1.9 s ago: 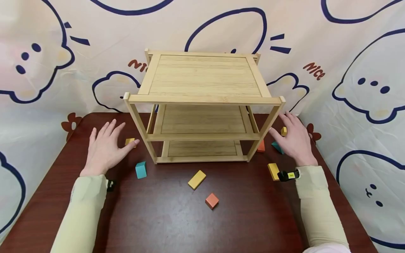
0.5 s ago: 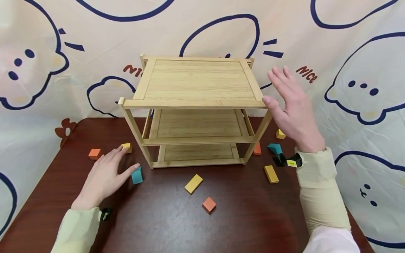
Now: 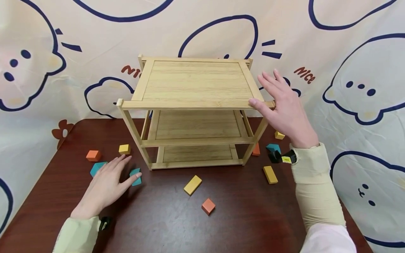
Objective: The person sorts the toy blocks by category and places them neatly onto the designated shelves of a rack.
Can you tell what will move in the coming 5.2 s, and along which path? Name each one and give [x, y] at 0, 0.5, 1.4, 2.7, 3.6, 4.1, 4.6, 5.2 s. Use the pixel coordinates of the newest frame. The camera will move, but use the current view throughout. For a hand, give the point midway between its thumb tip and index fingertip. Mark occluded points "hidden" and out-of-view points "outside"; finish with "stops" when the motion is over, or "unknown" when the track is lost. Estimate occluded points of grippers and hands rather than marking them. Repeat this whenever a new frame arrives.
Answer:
left hand: [131, 165] [132, 164] [134, 164] [137, 173] [136, 173] [133, 173] [129, 171] [125, 173]
right hand: [250, 88] [246, 93] [242, 95] unknown

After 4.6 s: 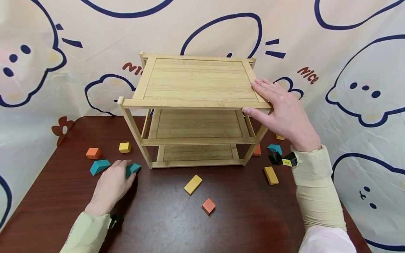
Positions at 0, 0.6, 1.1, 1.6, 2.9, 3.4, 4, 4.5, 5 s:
teal triangular block: [133, 169] [132, 170] [135, 170] [140, 171] [152, 171] [157, 169] [160, 159] [163, 147] [168, 132]
left hand: [129, 170] [125, 171] [128, 170] [133, 171] [146, 171] [152, 168] [155, 159] [156, 147] [160, 134]

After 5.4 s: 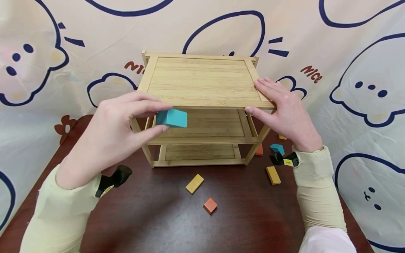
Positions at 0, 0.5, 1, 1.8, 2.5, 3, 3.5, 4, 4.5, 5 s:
teal triangular block: [172, 118] [170, 93] [171, 84] [170, 88] stops
left hand: [165, 119] [162, 92] [164, 82] [165, 86] [158, 81] [150, 82] [153, 98] [154, 115] [146, 129] [119, 128]

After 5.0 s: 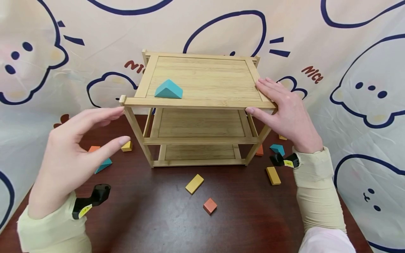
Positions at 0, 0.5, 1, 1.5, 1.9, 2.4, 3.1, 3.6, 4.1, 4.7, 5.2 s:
orange cube block: [94, 149] [94, 149] [94, 149] [94, 149] [94, 149] [94, 149] [94, 151] [95, 151] [95, 149] [98, 146] [104, 146]
left hand: [120, 128] [92, 115] [86, 114] [83, 125] [84, 133] [89, 143] [88, 150] [88, 152] [89, 148] [93, 145] [99, 146]

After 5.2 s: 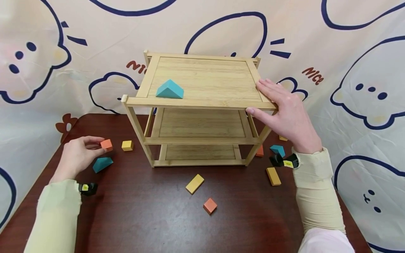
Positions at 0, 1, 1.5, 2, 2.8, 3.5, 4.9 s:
orange cube block: [106, 145] [114, 145] [119, 149] [125, 154] [139, 161] [152, 162] [172, 145]
left hand: [100, 145] [108, 146] [113, 149] [119, 155] [135, 163] [147, 163] [166, 146]

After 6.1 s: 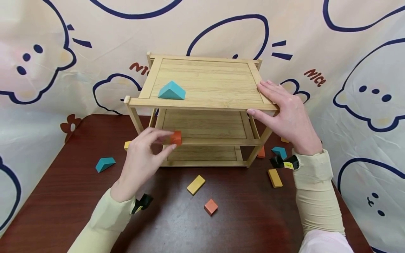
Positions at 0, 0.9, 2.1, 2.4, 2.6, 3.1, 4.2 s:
left hand: [171, 142] [173, 144] [141, 146] [124, 144] [114, 140] [101, 137] [104, 156]

